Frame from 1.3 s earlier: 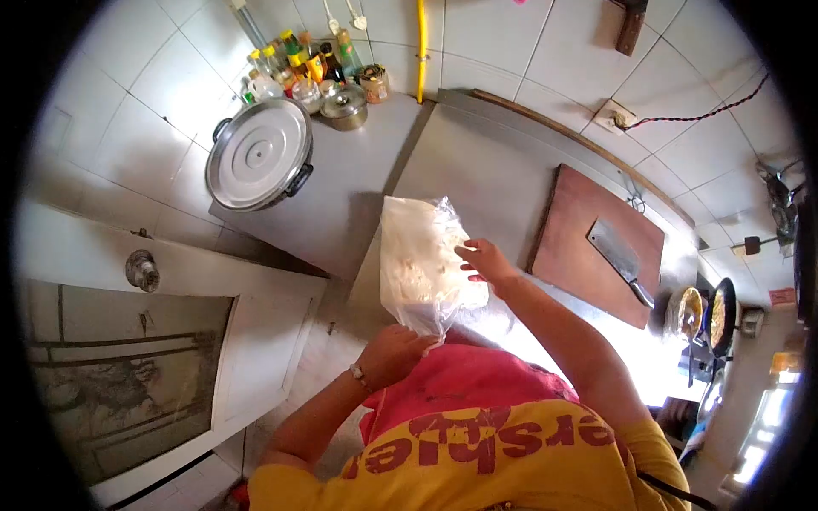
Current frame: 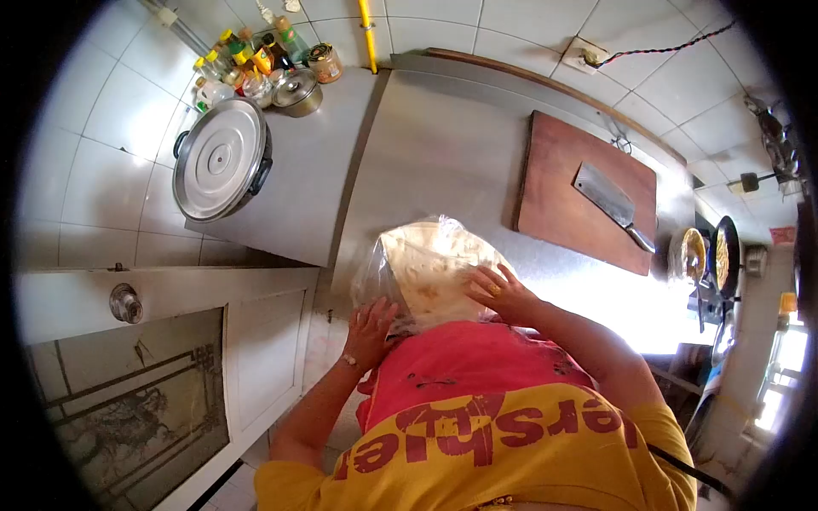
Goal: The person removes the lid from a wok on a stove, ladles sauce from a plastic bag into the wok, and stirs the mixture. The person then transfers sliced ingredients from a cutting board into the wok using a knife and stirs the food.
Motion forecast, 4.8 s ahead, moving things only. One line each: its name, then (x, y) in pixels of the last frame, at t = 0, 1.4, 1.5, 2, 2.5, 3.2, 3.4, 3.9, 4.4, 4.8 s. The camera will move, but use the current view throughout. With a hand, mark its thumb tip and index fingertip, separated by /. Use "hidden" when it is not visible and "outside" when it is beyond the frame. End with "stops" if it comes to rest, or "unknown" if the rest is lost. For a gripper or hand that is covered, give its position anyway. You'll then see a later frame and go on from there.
flatbread in a clear plastic bag: (432, 271) (525, 240) (527, 241) (499, 211) (500, 168) (479, 113) (481, 113) (500, 120) stops
left hand: (396, 335)/(392, 308) (496, 318)/(508, 250) (492, 315)/(513, 257) (458, 195)/(480, 195) (445, 143)/(461, 142) (456, 135)/(460, 144) (440, 126)/(438, 127) (514, 333)/(519, 329) (599, 450)/(598, 439) (612, 429)/(604, 419)
right hand: (487, 324)/(468, 291) (532, 225)/(513, 223) (538, 226)/(516, 222) (569, 181)/(564, 175) (585, 159)/(545, 156) (593, 224)/(579, 221) (610, 270)/(596, 264) (609, 397)/(597, 368) unknown

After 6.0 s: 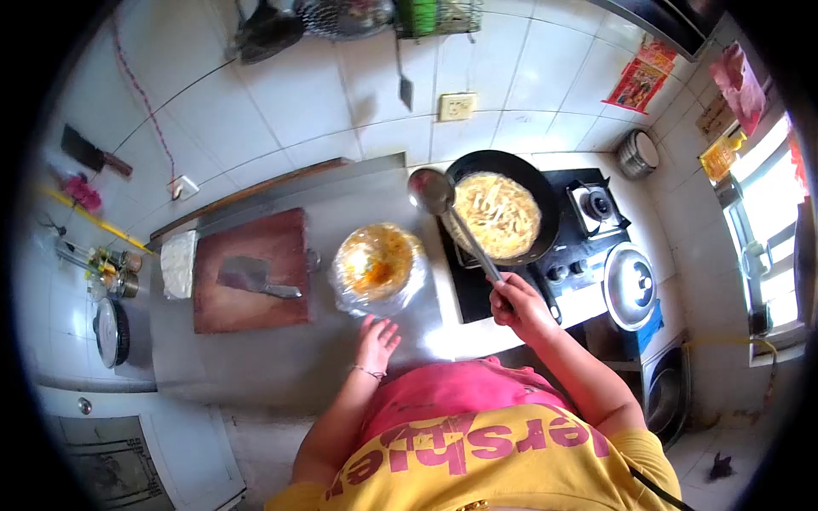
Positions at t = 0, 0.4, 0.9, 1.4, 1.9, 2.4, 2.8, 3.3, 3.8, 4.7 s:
long-handled metal ladle: (463, 230) (557, 206) (523, 245) (528, 232) (516, 237) (521, 197) (531, 231) (555, 268) (537, 215) (496, 245)
left hand: (375, 326)/(366, 316) (372, 314)/(356, 309) (387, 362)/(377, 353) (370, 371)/(362, 360) (368, 381)/(359, 372) (379, 402)/(369, 394) (381, 386)/(373, 376) (383, 377)/(375, 366) (379, 392)/(371, 382) (378, 392)/(370, 382)
right hand: (504, 279)/(498, 281) (573, 247)/(575, 230) (539, 258)/(536, 258) (558, 286)/(558, 265) (544, 267)/(542, 251) (543, 221)/(538, 208) (571, 262)/(561, 249) (594, 300)/(585, 285) (560, 247)/(561, 231) (526, 279)/(526, 266)

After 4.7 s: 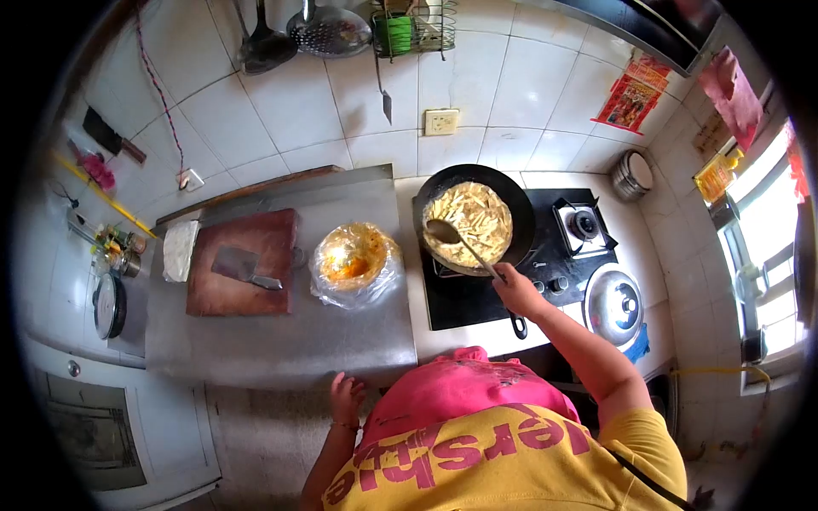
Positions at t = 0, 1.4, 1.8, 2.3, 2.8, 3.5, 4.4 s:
long-handled metal ladle: (469, 249) (525, 233) (527, 228) (490, 270) (525, 215) (467, 236) (544, 229)
right hand: (495, 283)/(497, 271) (525, 264)/(530, 257) (543, 258)/(546, 245) (501, 271)/(503, 276) (537, 248)/(541, 233) (488, 269)/(488, 258) (554, 264)/(559, 253)

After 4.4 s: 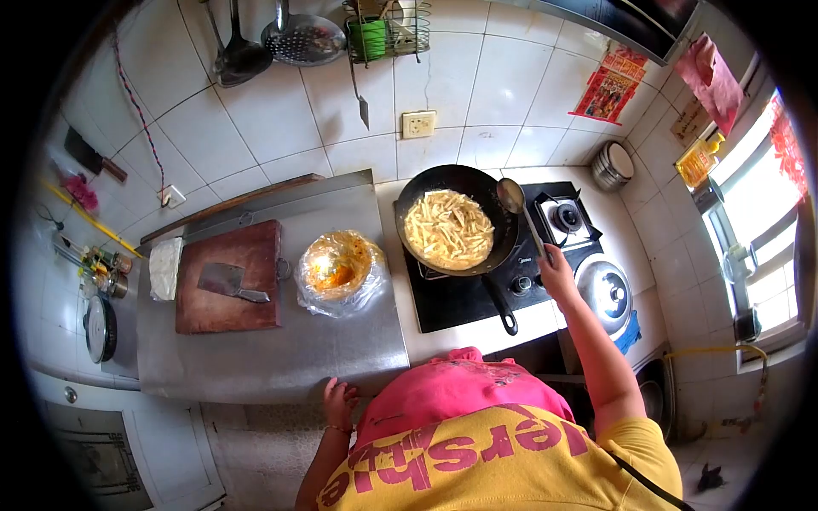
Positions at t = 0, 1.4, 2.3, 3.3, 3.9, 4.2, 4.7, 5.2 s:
long-handled metal ladle: (529, 225) (514, 265) (487, 204) (495, 255) (502, 265) (481, 244) (517, 219) (530, 224)
right hand: (540, 259)/(545, 248) (554, 296)/(544, 278) (506, 229)/(505, 215) (500, 262)/(497, 260) (516, 281)/(511, 277) (495, 257)/(492, 257) (539, 263)/(542, 244) (548, 265)/(552, 247)

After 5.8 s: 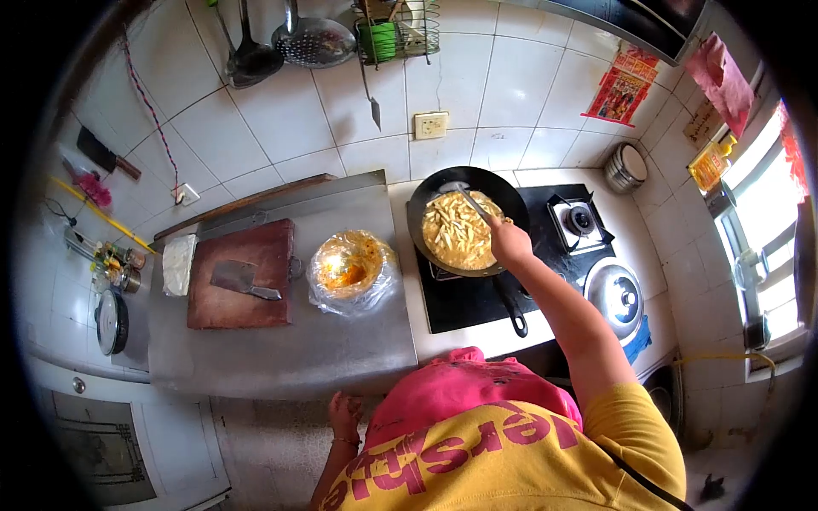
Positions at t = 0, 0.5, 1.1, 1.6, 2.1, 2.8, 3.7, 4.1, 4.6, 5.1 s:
long-handled metal ladle: (474, 204) (507, 241) (512, 265) (508, 218) (490, 251) (500, 235) (482, 231) (530, 201) (532, 210) (472, 262)
right hand: (498, 235)/(490, 218) (535, 271)/(528, 255) (547, 289)/(536, 277) (527, 245)/(529, 231) (500, 262)/(507, 267) (507, 250)/(504, 244) (502, 262)/(500, 247) (547, 249)/(554, 229) (548, 258)/(553, 239) (495, 296)/(497, 282)

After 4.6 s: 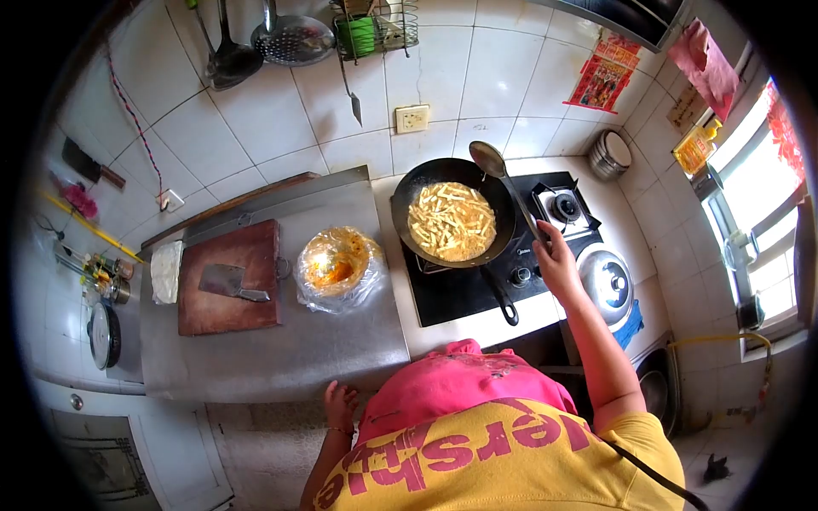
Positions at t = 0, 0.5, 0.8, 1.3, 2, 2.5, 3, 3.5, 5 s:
long-handled metal ladle: (516, 197) (458, 252) (469, 233) (499, 206) (497, 190) (488, 219) (472, 242) (474, 249) (504, 210)
left hand: (341, 388)/(335, 381) (343, 390)/(337, 383) (342, 393)/(335, 385) (342, 396)/(334, 388) (352, 396)/(343, 385) (487, 283)/(489, 276) (494, 289)/(494, 287) (495, 292)/(494, 290) (500, 283)/(499, 288)
right hand: (535, 245)/(539, 225) (483, 285)/(485, 271) (492, 261)/(494, 249) (517, 239)/(520, 224) (508, 214)/(509, 205) (503, 291)/(512, 255) (540, 274)/(534, 261) (519, 274)/(530, 275) (528, 244)/(524, 236)

